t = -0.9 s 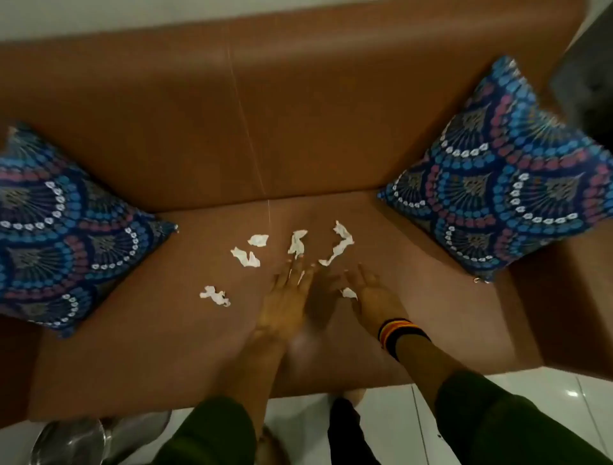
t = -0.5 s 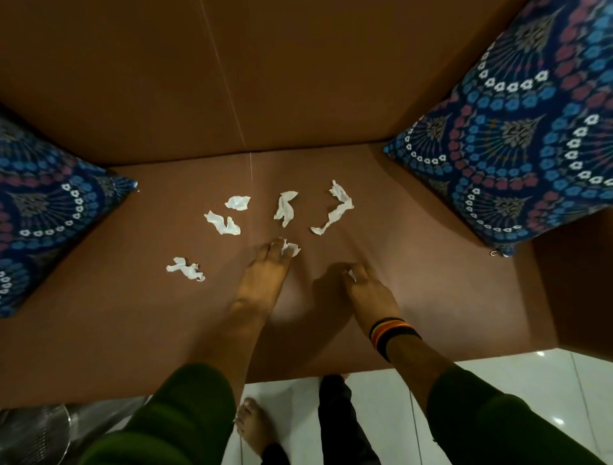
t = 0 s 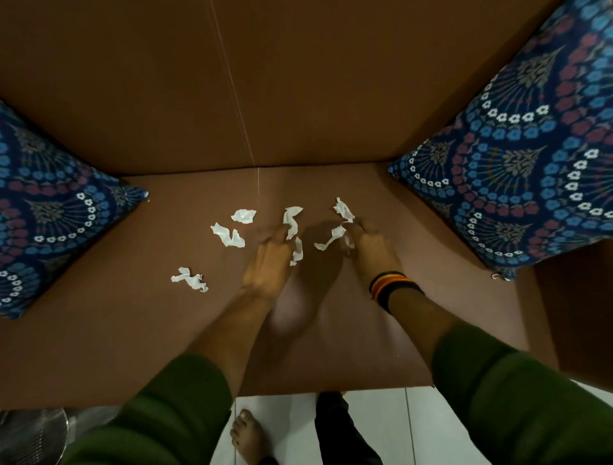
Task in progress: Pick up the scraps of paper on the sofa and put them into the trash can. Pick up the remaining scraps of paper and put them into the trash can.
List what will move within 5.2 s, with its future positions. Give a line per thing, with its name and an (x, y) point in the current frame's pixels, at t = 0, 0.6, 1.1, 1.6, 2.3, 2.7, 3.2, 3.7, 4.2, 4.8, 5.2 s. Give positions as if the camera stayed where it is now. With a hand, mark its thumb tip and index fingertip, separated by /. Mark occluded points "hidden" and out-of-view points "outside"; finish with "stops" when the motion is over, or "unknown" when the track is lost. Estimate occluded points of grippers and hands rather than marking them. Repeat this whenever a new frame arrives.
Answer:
knobbly white paper scrap: (190, 280) (190, 280) (190, 280) (190, 280) (190, 280) (190, 280) (190, 280) (228, 260) (202, 275) outside (1, 461)
V-shaped white paper scrap: (228, 236) (228, 236) (228, 236) (228, 236) (228, 236) (228, 236) (228, 236) (228, 236) (183, 261) outside hidden
small oval white paper scrap: (243, 216) (243, 216) (243, 216) (243, 216) (243, 216) (243, 216) (243, 216) (243, 216) (241, 256) (2, 396) hidden
crumpled white paper scrap: (343, 209) (328, 250) (224, 284) (7, 410) hidden hidden hidden hidden hidden hidden hidden
long white paper scrap: (330, 238) (330, 238) (330, 238) (330, 238) (330, 238) (330, 238) (330, 238) (264, 221) hidden hidden hidden
curled white paper scrap: (297, 251) (292, 270) (168, 346) outside hidden hidden hidden hidden hidden hidden hidden
tiny white paper scrap: (349, 243) (328, 273) (215, 313) (15, 434) hidden hidden hidden hidden hidden hidden hidden
left hand: (281, 260)/(293, 247) (277, 276)/(288, 261) (161, 355)/(170, 340) outside/(2, 464) outside (36, 397)/(25, 366) (200, 294)/(198, 254) (207, 263)/(216, 233) (185, 277)/(191, 259) outside outside/(2, 464)
right hand: (352, 246)/(342, 228) (337, 273)/(331, 269) (223, 315)/(216, 312) (15, 439)/(9, 440) (28, 453)/(3, 441) (92, 374)/(53, 335) (315, 284)/(293, 249) (271, 235)/(259, 221) (245, 255)/(238, 248) outside outside

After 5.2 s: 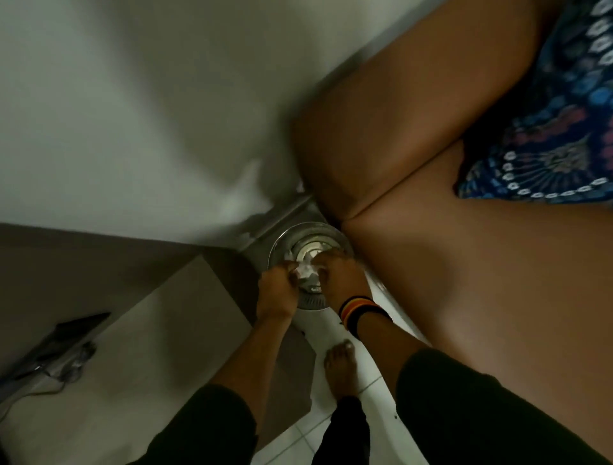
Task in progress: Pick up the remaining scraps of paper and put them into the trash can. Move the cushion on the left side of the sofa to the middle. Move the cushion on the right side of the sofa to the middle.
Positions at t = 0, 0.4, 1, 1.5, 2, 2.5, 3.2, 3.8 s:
blue patterned cushion: (556, 125) (556, 125) outside outside outside outside stops
left hand: (296, 272)/(297, 271) (318, 286)/(315, 254) outside/(571, 72) outside outside outside unknown
right hand: (318, 271)/(313, 262) (367, 276)/(361, 246) outside outside outside outside outside unknown

